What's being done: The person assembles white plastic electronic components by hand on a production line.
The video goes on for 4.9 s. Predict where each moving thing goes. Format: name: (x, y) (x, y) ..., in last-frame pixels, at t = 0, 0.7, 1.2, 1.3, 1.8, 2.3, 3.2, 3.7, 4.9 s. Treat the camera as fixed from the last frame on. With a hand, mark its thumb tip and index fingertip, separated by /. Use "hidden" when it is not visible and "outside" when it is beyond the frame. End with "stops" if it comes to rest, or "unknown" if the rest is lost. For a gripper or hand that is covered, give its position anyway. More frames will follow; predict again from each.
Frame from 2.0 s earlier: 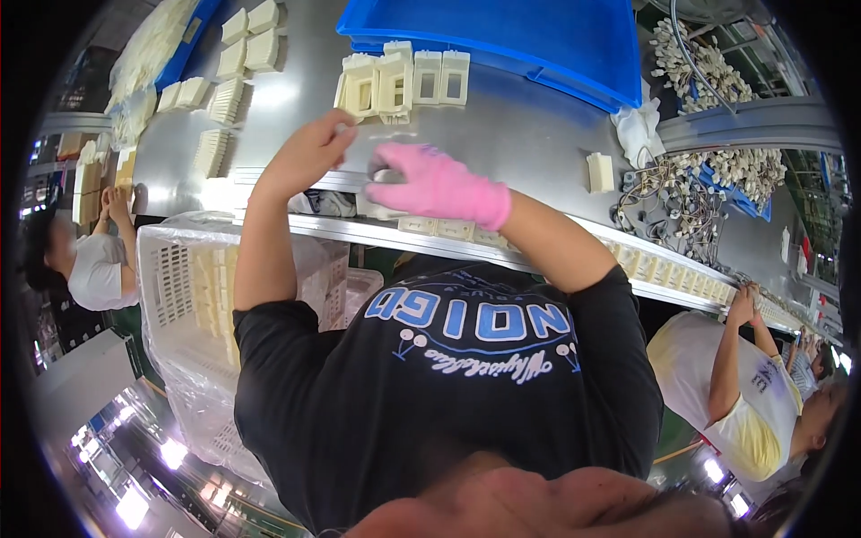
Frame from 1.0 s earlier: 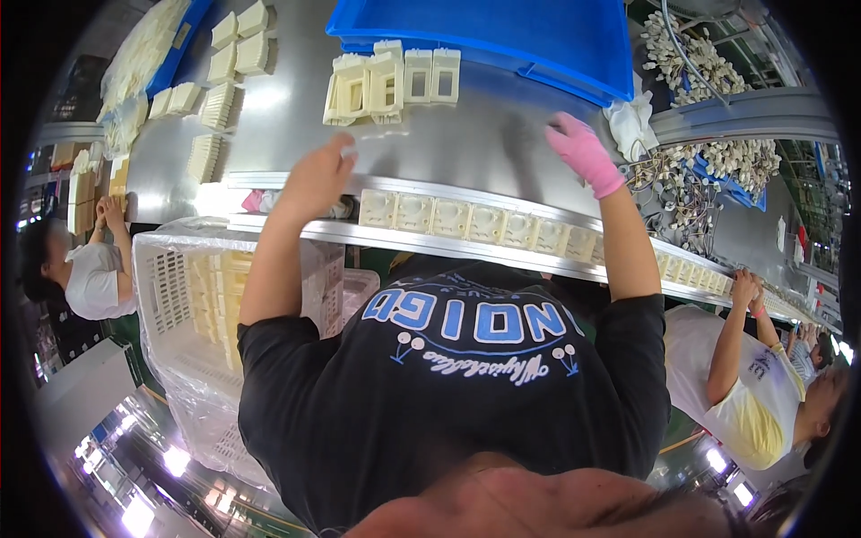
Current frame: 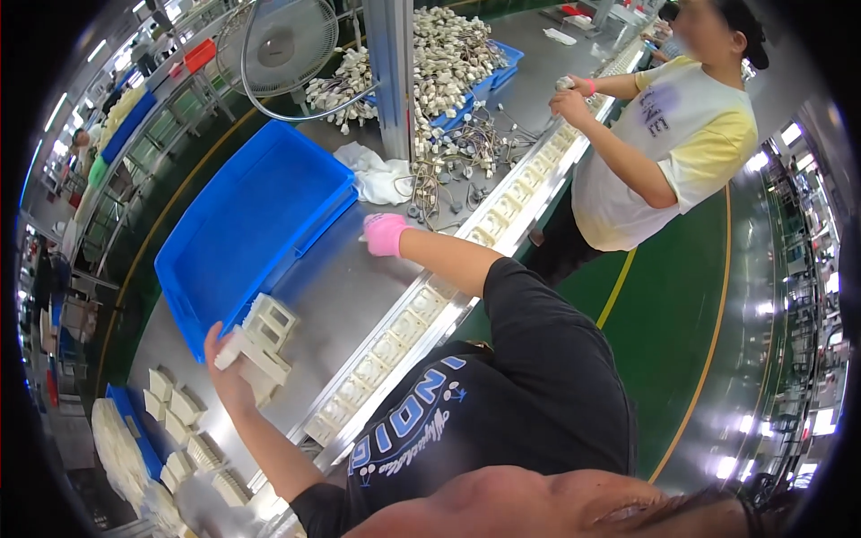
white plastic housing frame: (253, 355) (307, 321) (311, 323) (314, 325) (310, 428) hidden hidden hidden hidden
row of white plastic housings: (428, 303) (428, 303) (428, 303) (428, 303) (428, 303) (428, 303) (428, 303) (428, 303) (511, 200)
left hand: (239, 345)/(221, 323) (305, 325)/(304, 314) (311, 323)/(309, 308) (319, 324)/(318, 308) (260, 410)/(266, 400) (283, 434)/(283, 435) (306, 414)/(298, 406) (301, 415)/(300, 413) (452, 263)/(438, 245)
right hand: (370, 248)/(373, 229) (320, 323)/(312, 309) (327, 330)/(303, 314) (331, 330)/(306, 314) (299, 410)/(295, 402) (313, 440)/(308, 426) (348, 417)/(325, 403) (358, 416)/(327, 402) (469, 228)/(473, 213)

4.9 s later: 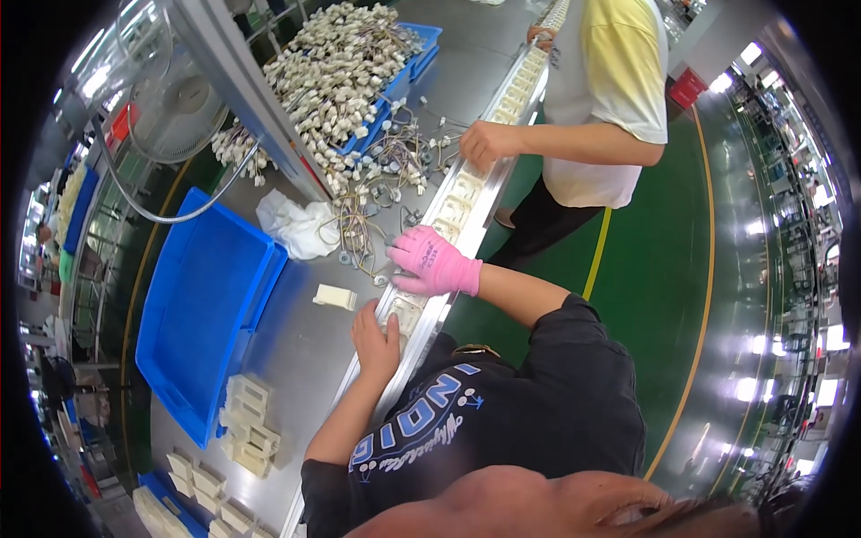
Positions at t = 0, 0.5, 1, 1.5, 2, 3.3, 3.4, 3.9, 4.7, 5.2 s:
white plastic housing frame: (249, 393) (249, 393) (249, 393) (264, 383) (281, 379) (273, 379) (276, 380) (288, 379) (285, 376) (275, 382)
small white plastic insert: (335, 297) (335, 297) (335, 290) (331, 291) (318, 330) (274, 391) (277, 394) (282, 394) (288, 386) (279, 395)
row of white plastic housings: (451, 215) (447, 219) (426, 258) stops
left hand: (392, 320)/(374, 302) (347, 346)/(326, 331) (265, 402)/(247, 396) (260, 384)/(241, 377) (271, 382)/(260, 371) (272, 383)/(269, 364) (274, 385)/(273, 365) (278, 377)/(286, 365) (280, 381)/(282, 376) (270, 391)/(273, 372)
right hand: (399, 281)/(401, 261) (385, 285)/(367, 263) (333, 293)/(329, 271) (344, 295)/(334, 276) (334, 334)/(320, 320) (287, 387)/(267, 372) (289, 391)/(267, 376) (290, 386)/(275, 375) (299, 396)/(292, 383) (291, 390)/(270, 376)

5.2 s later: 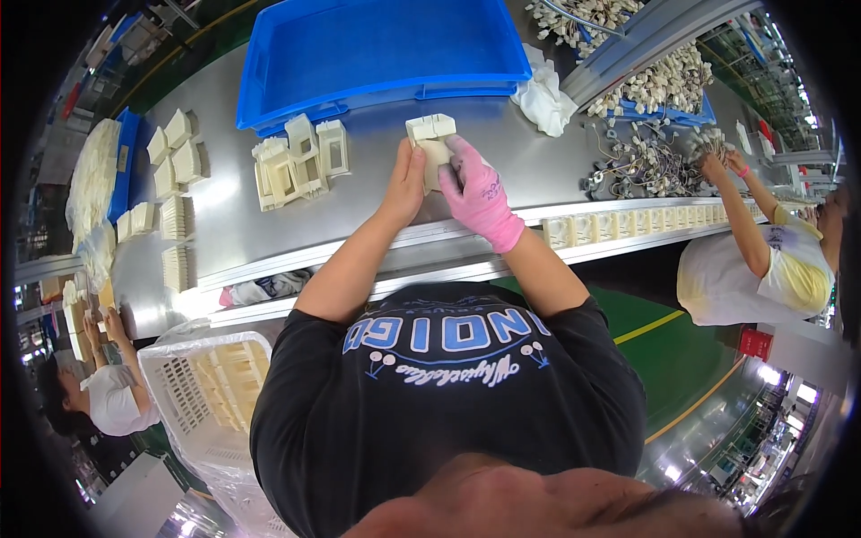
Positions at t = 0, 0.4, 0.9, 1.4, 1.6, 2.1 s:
white plastic housing frame: (432, 147) (441, 160) (489, 243) (524, 237) stops
white plastic housing frame: (334, 148) (334, 148) (333, 137) (371, 166) (395, 156) (421, 150)
small white plastic insert: (483, 169) (483, 169) (483, 169) (471, 164) (470, 166) (446, 159)
left hand: (417, 146)/(431, 139) (440, 159)/(443, 149) (366, 135)/(370, 125) (365, 150)/(369, 140) (395, 141)/(397, 118) (420, 143)/(422, 141)
right hand: (448, 168)/(453, 138) (461, 170)/(457, 133) (486, 233)/(487, 214) (475, 171)/(480, 155) (474, 172)/(480, 154) (448, 154)/(453, 156)

